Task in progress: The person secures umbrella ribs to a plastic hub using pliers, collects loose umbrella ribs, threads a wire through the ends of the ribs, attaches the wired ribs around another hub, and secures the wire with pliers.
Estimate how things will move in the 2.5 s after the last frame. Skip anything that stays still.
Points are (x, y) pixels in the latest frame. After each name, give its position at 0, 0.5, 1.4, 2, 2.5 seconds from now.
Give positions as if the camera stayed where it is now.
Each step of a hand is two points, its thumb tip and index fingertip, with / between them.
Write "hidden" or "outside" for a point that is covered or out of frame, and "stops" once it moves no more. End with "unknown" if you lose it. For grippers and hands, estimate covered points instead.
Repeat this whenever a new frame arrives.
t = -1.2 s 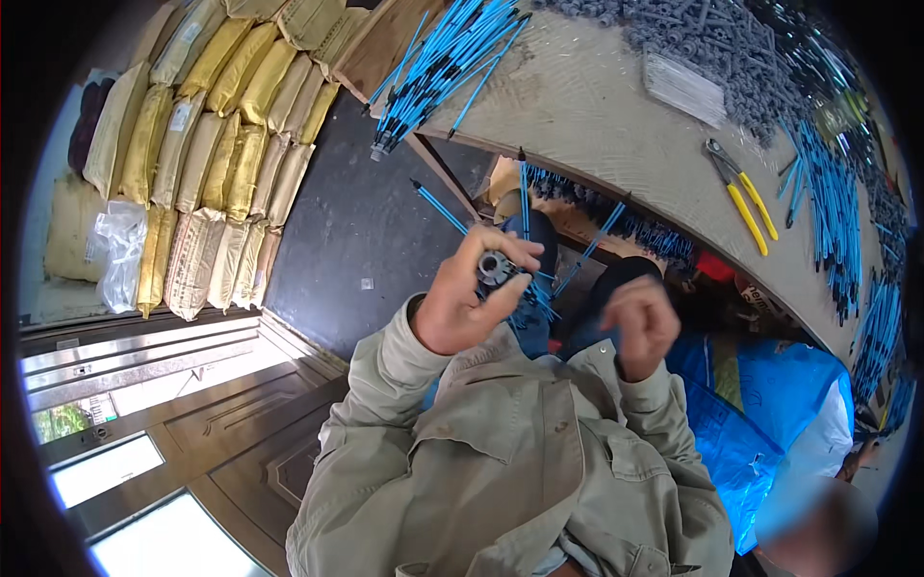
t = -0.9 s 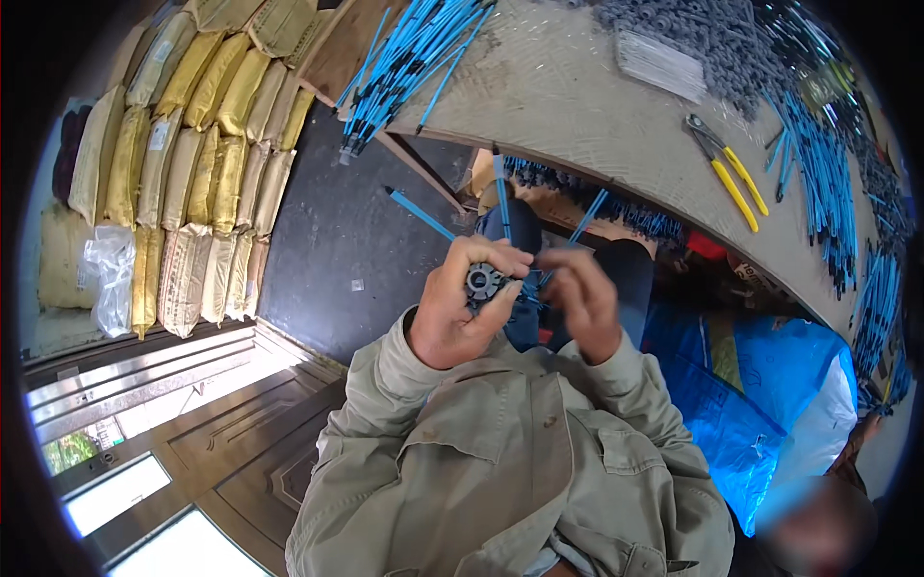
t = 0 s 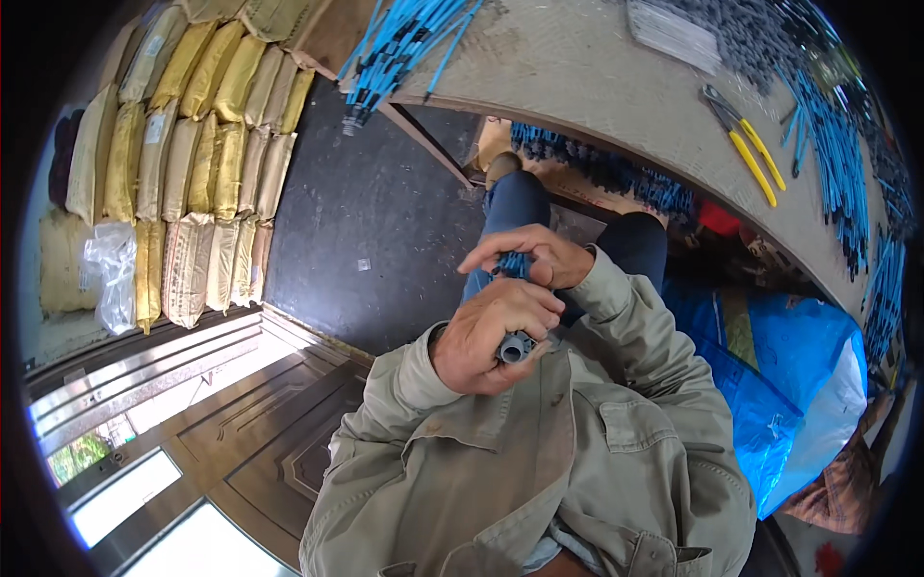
gray hub with blue umbrella ribs: (514, 310) (517, 298) (515, 278) stops
yellow-handled pliers: (741, 137) (741, 137) (603, 165) (605, 267) (606, 272)
left hand: (539, 346)/(540, 335) (533, 305)/(530, 296) (538, 277)/(532, 258) (532, 284)/(532, 241) (533, 284)/(529, 241)
right hand: (510, 275)/(470, 267) (549, 233)/(534, 220) (574, 254)/(567, 227) (646, 276)/(634, 248) (649, 284)/(641, 254)

